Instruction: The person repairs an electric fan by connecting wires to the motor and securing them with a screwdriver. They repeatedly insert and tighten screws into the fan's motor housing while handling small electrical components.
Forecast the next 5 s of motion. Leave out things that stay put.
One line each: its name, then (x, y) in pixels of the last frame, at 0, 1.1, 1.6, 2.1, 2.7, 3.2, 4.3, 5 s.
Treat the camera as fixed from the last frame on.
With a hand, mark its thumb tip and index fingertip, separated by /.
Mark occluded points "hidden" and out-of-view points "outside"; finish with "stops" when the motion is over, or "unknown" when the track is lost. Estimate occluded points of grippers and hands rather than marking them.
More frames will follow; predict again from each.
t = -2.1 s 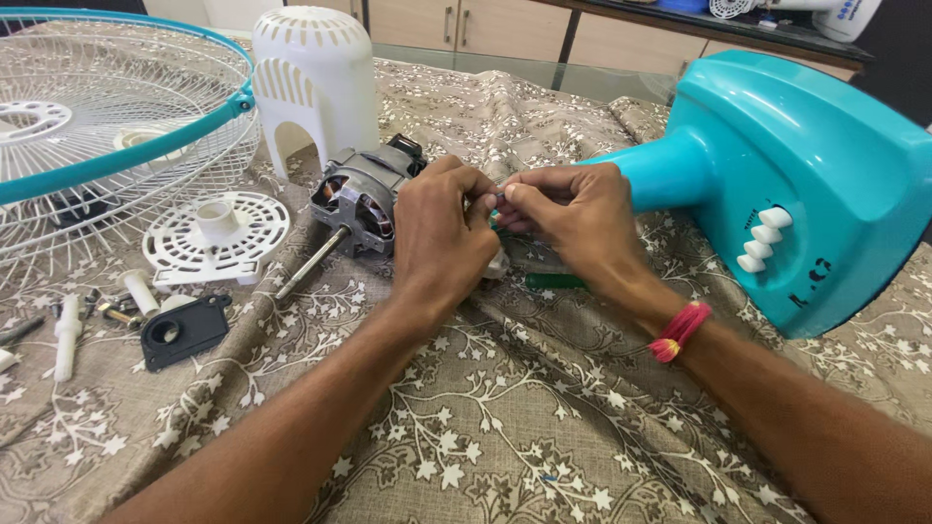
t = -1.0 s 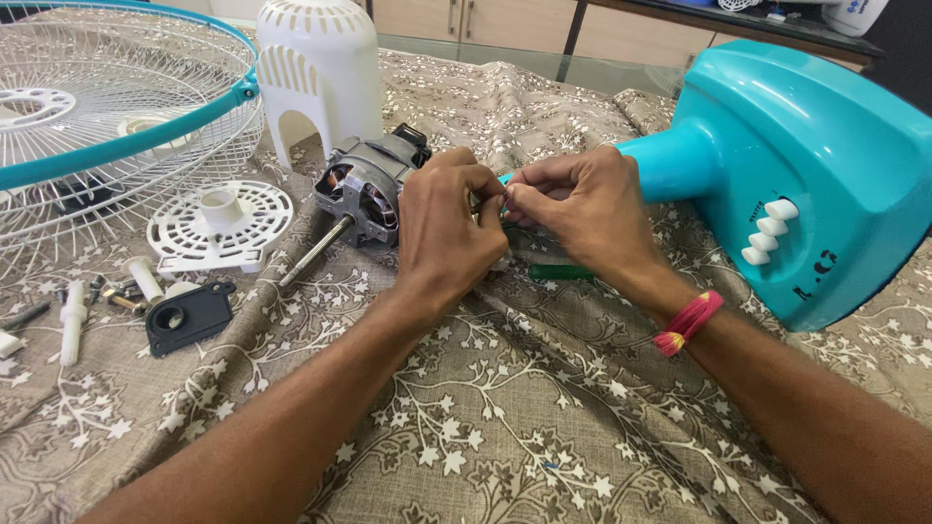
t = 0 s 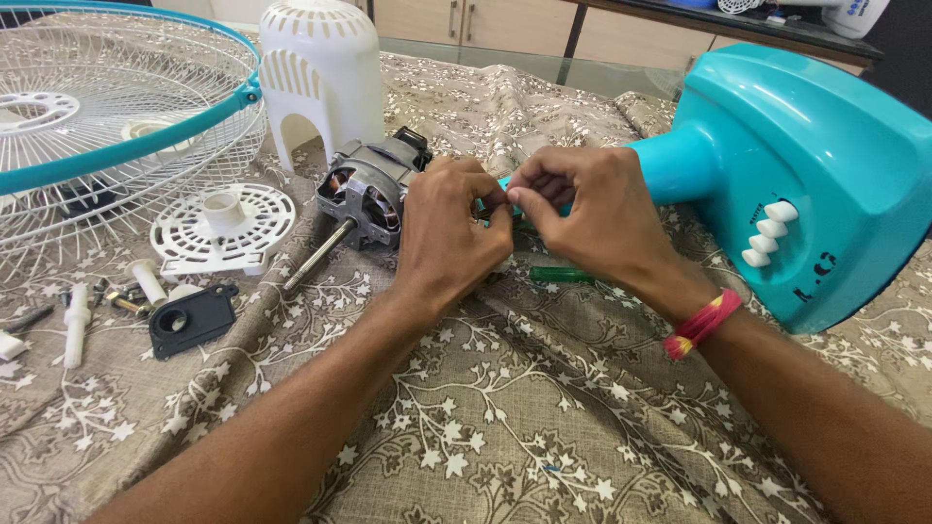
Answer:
green screwdriver: (565, 275) (565, 275) (565, 275) (572, 232) (545, 175) (535, 183) (519, 179) (508, 175)
thin electrical wires: (508, 201) (508, 222) (506, 219) (505, 218) hidden hidden hidden hidden
left hand: (499, 208)/(498, 207) (494, 223)/(488, 197) (489, 225)/(489, 205) (489, 232)/(487, 209) (494, 244)/(474, 208) (492, 248)/(469, 215) (484, 246)/(469, 217) (476, 242)/(464, 216)
right hand: (517, 197)/(517, 189) (534, 232)/(529, 235) (530, 251)/(525, 242) (553, 220)/(524, 206) (549, 142)/(553, 126) (533, 156)/(548, 139) (497, 166)/(525, 134) (486, 163)/(487, 142)

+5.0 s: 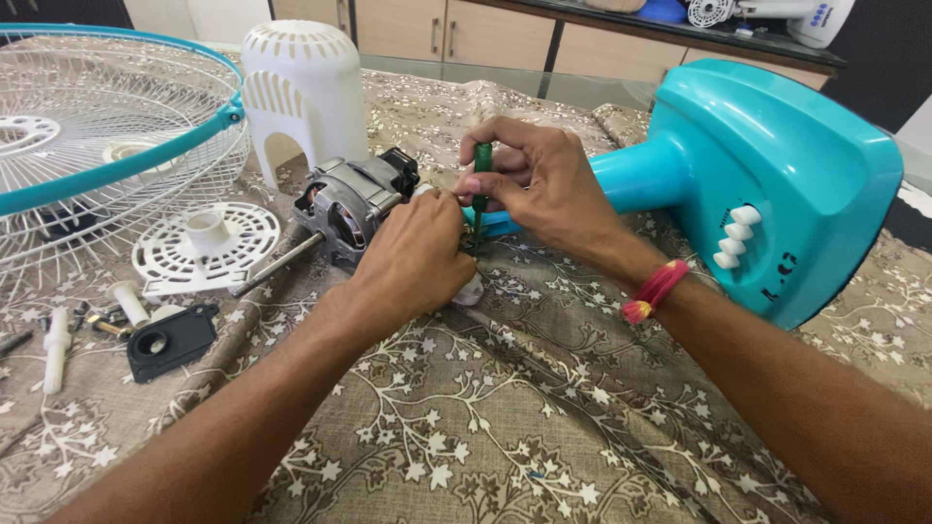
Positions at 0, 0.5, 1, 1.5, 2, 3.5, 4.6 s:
green screwdriver: (479, 192) (474, 190) (474, 180) (475, 184) (477, 189) (534, 199) (561, 194)
left hand: (458, 255)/(445, 230) (451, 253)/(442, 242) (490, 223)/(455, 233) (488, 224)/(469, 221) (494, 223)/(470, 221) (458, 224)/(460, 214) (482, 236)/(479, 229)
right hand: (463, 178)/(463, 158) (458, 188)/(461, 171) (460, 198)/(466, 182) (492, 80)/(470, 59) (363, 88)/(374, 99) (509, 231)/(525, 240) (508, 217)/(506, 210)

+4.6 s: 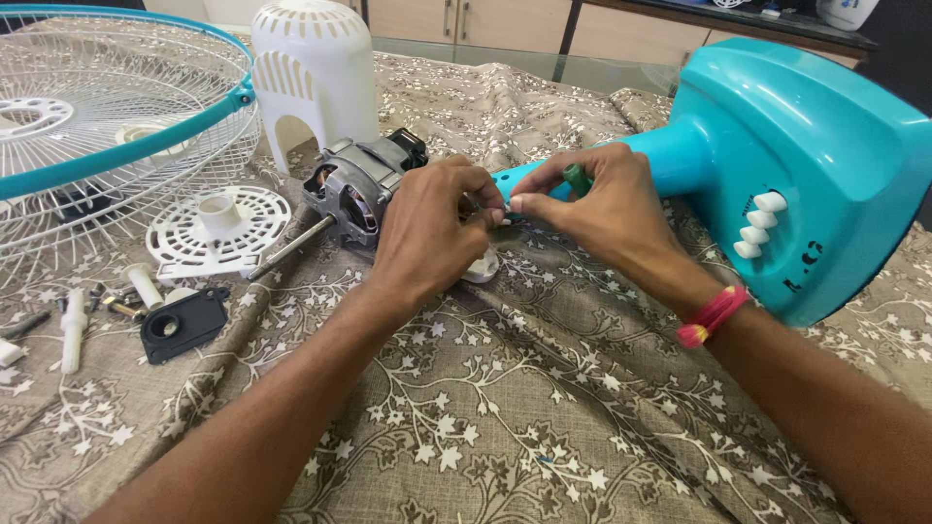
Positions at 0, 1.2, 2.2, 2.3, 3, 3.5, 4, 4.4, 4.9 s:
green screwdriver: (577, 180) (563, 190) (549, 190) (546, 189) (562, 178) (562, 178) (553, 182) (545, 180) (571, 174)
left hand: (495, 223)/(493, 215) (493, 218)/(496, 207) (492, 216)/(487, 212) (492, 215)/(486, 207) (490, 206)/(489, 203) (486, 215)/(483, 210) (478, 217)/(491, 207) (481, 217)/(487, 203) (488, 203)/(486, 201)
right hand: (522, 203)/(520, 197) (514, 202)/(507, 212) (507, 197)/(504, 209) (504, 195)/(502, 209) (511, 195)/(505, 196) (510, 196)/(505, 197) (504, 205)/(515, 205) (494, 204)/(495, 218) (524, 194)/(517, 186)

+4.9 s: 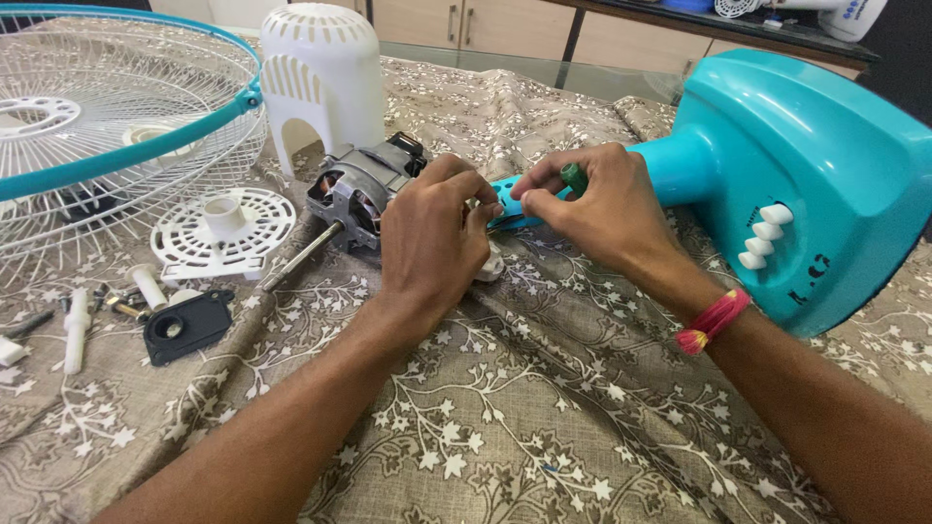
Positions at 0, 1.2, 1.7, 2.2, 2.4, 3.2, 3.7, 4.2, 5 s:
green screwdriver: (574, 179) (566, 184) (557, 186) (550, 190) (574, 174) (566, 184) (570, 194) (567, 205) (559, 210)
thin electrical wires: (498, 215) (512, 216) (511, 213) (501, 210) (506, 197) stops
right hand: (527, 199)/(520, 191) (516, 211)/(519, 226) (512, 212)/(516, 226) (504, 197)/(504, 216) (522, 188)/(514, 198) (508, 213)/(523, 174) (508, 203)/(534, 151) (503, 192)/(533, 158) (502, 197)/(533, 176)

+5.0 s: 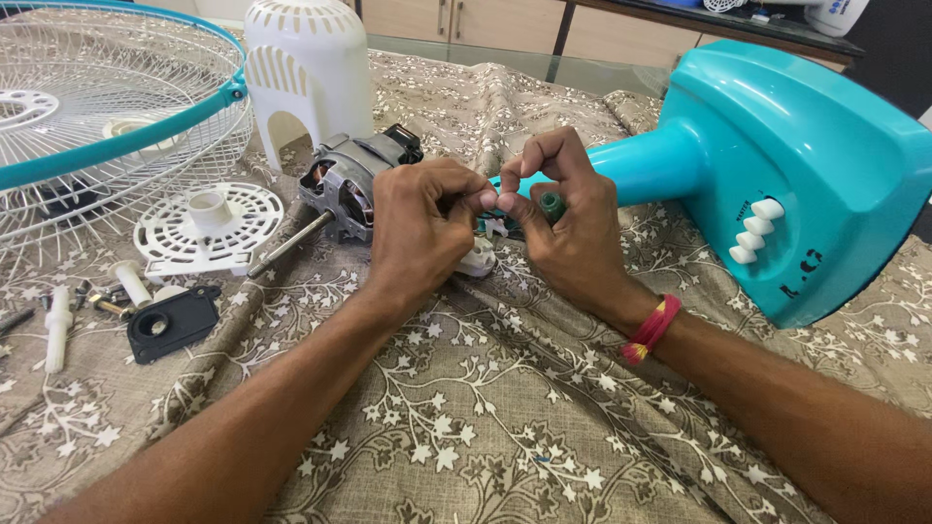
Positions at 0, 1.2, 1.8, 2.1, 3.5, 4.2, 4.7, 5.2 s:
green screwdriver: (552, 207) (550, 198) (537, 199) (538, 197) (569, 242) (556, 185) (548, 188) (541, 191)
grey metal fan motor with shaft: (352, 182) (352, 182) (352, 182) (352, 182) (330, 170) (343, 176) stops
thin electrical wires: (495, 196) (493, 192) (490, 189) (491, 190) (465, 195) (488, 202) stops
left hand: (485, 195)/(490, 189) (484, 192)/(490, 186) (476, 195)/(485, 187) (479, 192)/(488, 177) (455, 179)/(461, 166) (478, 200)/(479, 194) (484, 207)/(485, 192) (479, 205)/(487, 189)
right hand: (494, 194)/(526, 172) (491, 191)/(532, 164) (500, 186)/(530, 164) (499, 186)/(528, 168) (522, 237)/(562, 222) (506, 199)/(497, 205) (504, 191)/(506, 193) (501, 188)/(508, 194)

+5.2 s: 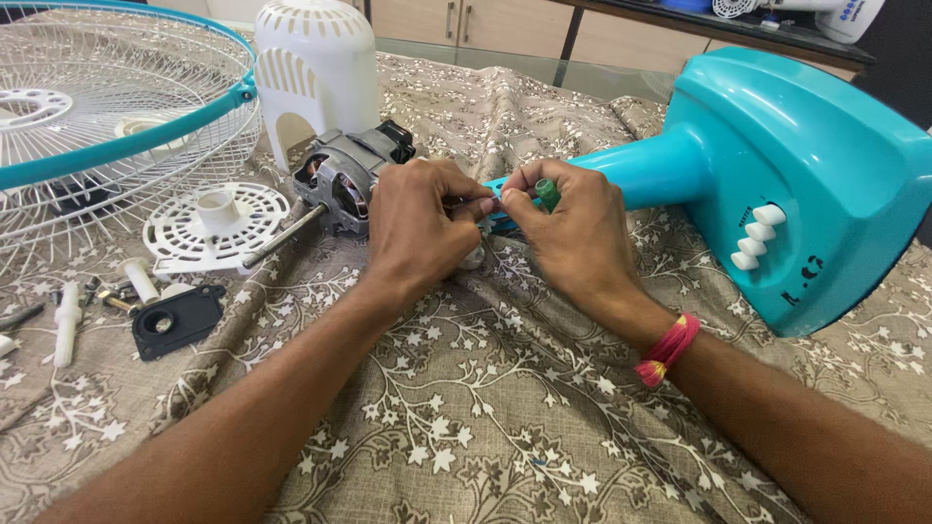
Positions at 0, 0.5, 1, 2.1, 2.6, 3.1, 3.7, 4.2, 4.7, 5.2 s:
green screwdriver: (546, 194) (552, 186) (562, 206) (573, 182) (566, 183) (564, 190) (549, 190) (554, 192) (556, 190) (546, 196)
left hand: (484, 206)/(492, 190) (488, 198)/(499, 186) (489, 199)/(505, 188) (489, 204)/(483, 186) (482, 201)/(481, 192) (479, 199)/(475, 196) (475, 193)/(476, 190) (478, 195)/(472, 190) stops
right hand: (506, 190)/(512, 196) (512, 190)/(507, 199) (521, 182)/(520, 201) (507, 199)/(525, 149) (506, 192)/(524, 153) (502, 197)/(517, 164) (499, 189)/(493, 192) (499, 194)/(498, 193) (498, 191)/(500, 189) (491, 201)/(493, 197)

